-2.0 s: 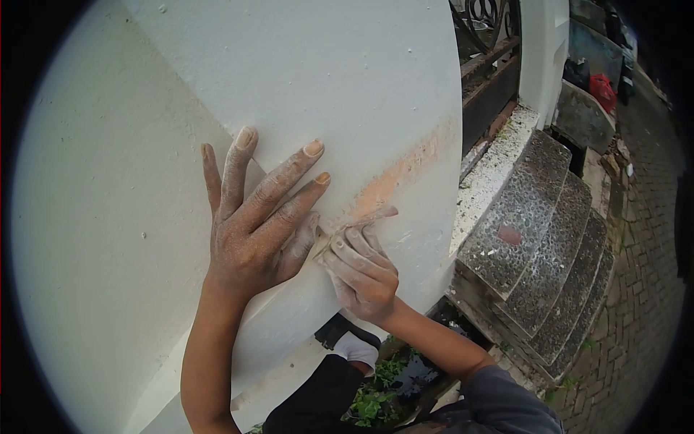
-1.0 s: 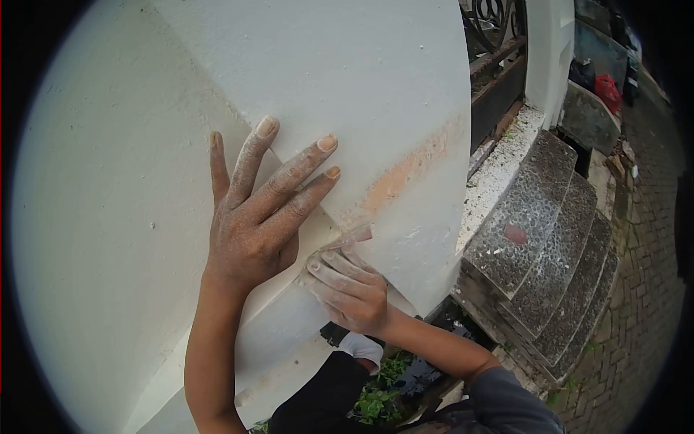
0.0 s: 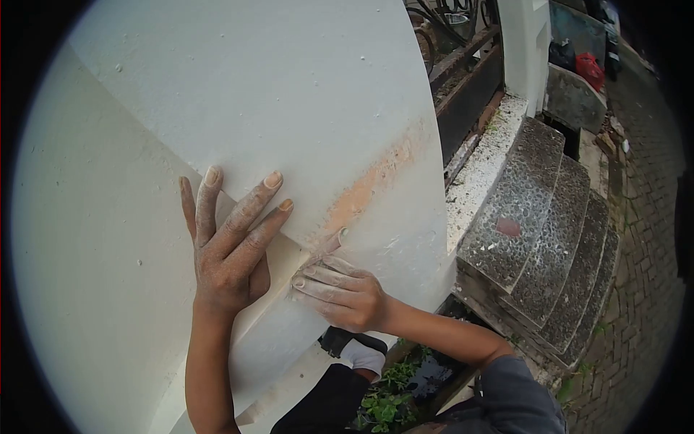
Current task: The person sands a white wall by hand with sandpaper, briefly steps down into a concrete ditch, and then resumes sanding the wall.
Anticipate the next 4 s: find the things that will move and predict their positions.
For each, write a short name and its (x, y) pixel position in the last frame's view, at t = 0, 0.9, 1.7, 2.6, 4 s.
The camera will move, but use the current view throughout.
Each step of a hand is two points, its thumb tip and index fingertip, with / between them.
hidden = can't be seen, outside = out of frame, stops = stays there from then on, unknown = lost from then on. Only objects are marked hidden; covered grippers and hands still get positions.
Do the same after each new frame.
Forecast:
folded piece of sandpaper: (322, 251) (436, 141) (389, 176) (393, 175) (437, 103)
left hand: (254, 227)/(289, 213) (242, 237)/(284, 211) (251, 237)/(290, 213) (265, 254)/(297, 209) (275, 251)/(298, 214)
right hand: (356, 240)/(350, 229) (398, 184)/(396, 171) (386, 193)/(388, 188) (399, 191)/(394, 187) (419, 145)/(413, 141)

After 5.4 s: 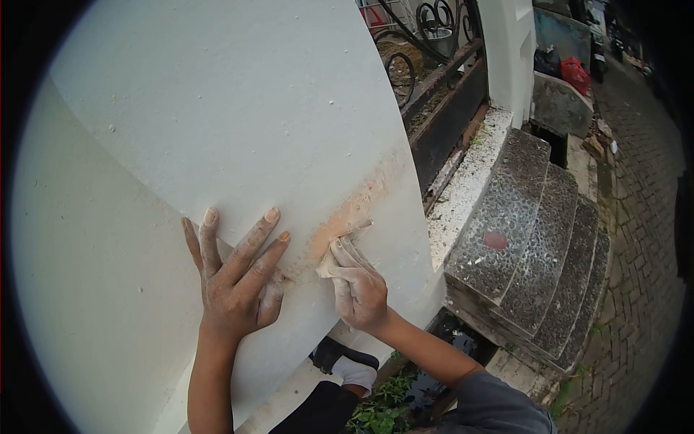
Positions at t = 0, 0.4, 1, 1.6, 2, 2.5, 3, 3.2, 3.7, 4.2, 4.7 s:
folded piece of sandpaper: (337, 244) (347, 211) (308, 244) (316, 235) (318, 244) (407, 160) (356, 226) (378, 185) (343, 228) (362, 329) (370, 335)
left hand: (261, 281)/(284, 245) (256, 266)/(276, 237) (261, 259)/(280, 239) (257, 258)/(271, 230) (257, 254)/(268, 224) (257, 257)/(264, 226) (267, 254)/(275, 228) (271, 253)/(276, 229) (253, 256)/(267, 228) (292, 333)/(279, 297) (359, 362)/(358, 354)
right hand: (358, 239)/(353, 233) (353, 229)/(353, 227) (322, 260)/(321, 259) (313, 270)/(314, 266) (342, 253)/(338, 251) (390, 201)/(384, 197) (376, 234)/(369, 228) (366, 223)/(361, 220) (352, 247)/(350, 243) (383, 313)/(374, 311) (404, 318)/(398, 302)

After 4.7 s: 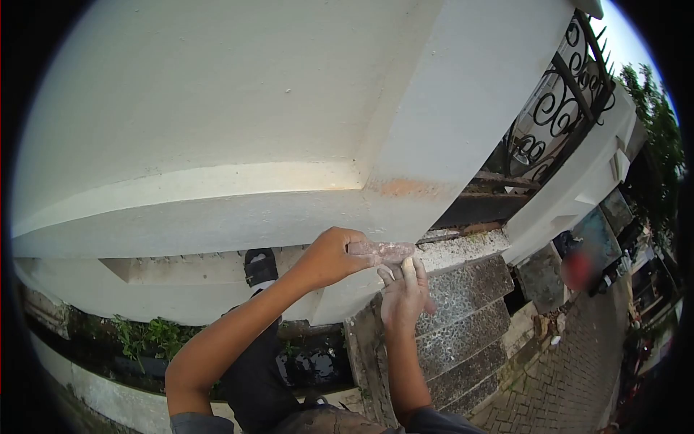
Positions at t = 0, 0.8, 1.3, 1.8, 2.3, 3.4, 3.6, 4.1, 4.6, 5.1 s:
folded piece of sandpaper: (382, 253) (342, 245) (365, 256) (362, 275) (365, 291) (400, 254) (439, 217) (436, 177) (437, 179) (464, 180)
left hand: (370, 260)/(364, 258) (333, 249)/(337, 247) (354, 262)/(355, 257) (356, 284)/(350, 280) (357, 302)/(344, 295) (369, 237)/(372, 218) (362, 151)/(389, 137) (377, 148)/(412, 136) (368, 154)/(401, 146) (369, 148)/(399, 148)
right hand: (405, 260)/(406, 250) (371, 271)/(390, 245) (369, 276)/(370, 264) (376, 284)/(396, 259) (380, 286)/(378, 271) (401, 259)/(401, 247) (432, 224)/(435, 214) (428, 184)/(433, 169) (423, 182)/(429, 174) (440, 183)/(444, 173)

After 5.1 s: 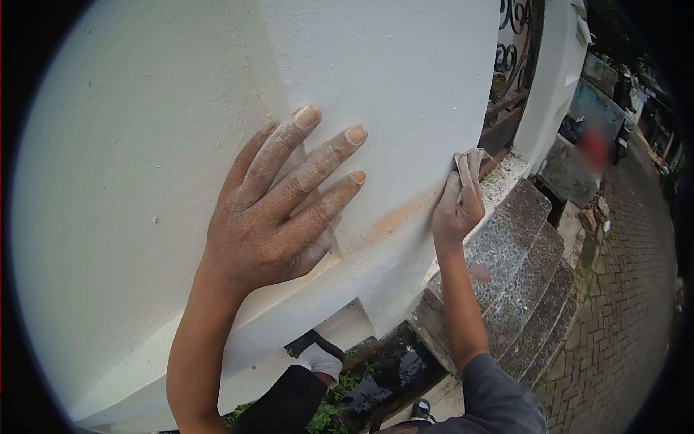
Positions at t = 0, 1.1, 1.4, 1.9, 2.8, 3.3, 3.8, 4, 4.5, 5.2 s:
folded piece of sandpaper: (468, 159) (373, 227) (376, 221) (458, 178) (439, 188) (361, 223) (448, 187) (418, 192) (365, 219) (383, 213)
left hand: (310, 214)/(352, 192) (313, 221)/(353, 201) (317, 221)/(349, 205) (306, 216)/(349, 202) (308, 216)/(346, 201) (309, 211)/(350, 202) (304, 200)/(343, 191) (296, 200)/(336, 192) (303, 209)/(334, 198) (292, 210)/(337, 197)
right hand: (439, 180)/(438, 164) (389, 221)/(388, 206) (394, 221)/(392, 204) (410, 201)/(416, 183) (402, 213)/(402, 197) (362, 241)/(358, 226) (400, 211)/(399, 192) (410, 208)/(411, 190) (379, 226)/(379, 210) (380, 229)/(378, 214)

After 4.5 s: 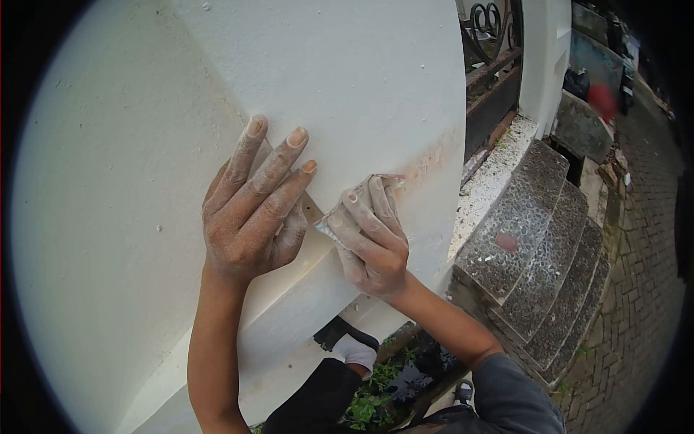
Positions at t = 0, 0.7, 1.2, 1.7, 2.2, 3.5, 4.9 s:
folded piece of sandpaper: (358, 195) (377, 187) (401, 162) (426, 148) (368, 184) (358, 202) (443, 128)
left hand: (288, 194)/(311, 177) (277, 196)/(314, 175) (280, 196)/(315, 173) (283, 194)/(318, 175) (280, 196)/(316, 178) (282, 205)/(319, 184) (282, 210)/(319, 184)
right hand: (375, 201)/(369, 184) (377, 204)/(370, 188) (370, 208)/(364, 191) (399, 183)/(394, 165) (369, 203)/(362, 187) (371, 213)/(367, 197) (412, 161)/(409, 146)

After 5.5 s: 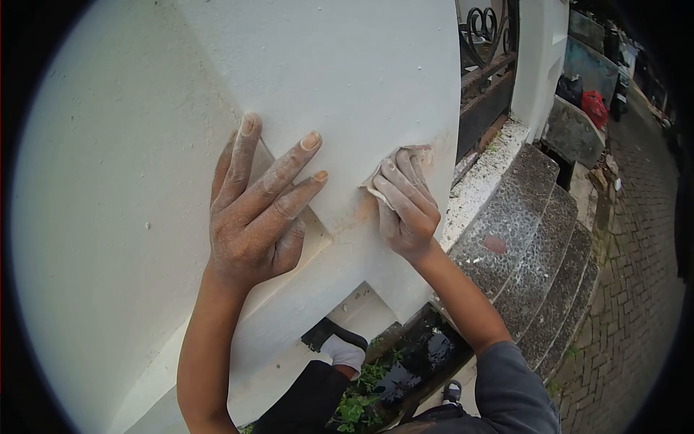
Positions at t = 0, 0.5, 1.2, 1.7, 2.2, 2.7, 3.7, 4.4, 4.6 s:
folded piece of sandpaper: (391, 166) (449, 134) (447, 140) (363, 190) (441, 129) (347, 200) (367, 188) (412, 166) (439, 139)
left hand: (282, 207)/(320, 186) (284, 207)/(319, 183) (290, 197)/(318, 181) (291, 186)/(314, 178) (288, 189)/(313, 180) (282, 189)/(311, 182) (286, 190)/(318, 182) stops
right hand: (396, 173)/(394, 158) (410, 162)/(410, 146) (406, 171)/(406, 153) (378, 191)/(372, 175) (405, 157)/(405, 140) (367, 203)/(361, 189) (385, 198)/(377, 191) (420, 184)/(412, 174) (427, 170)/(420, 164)

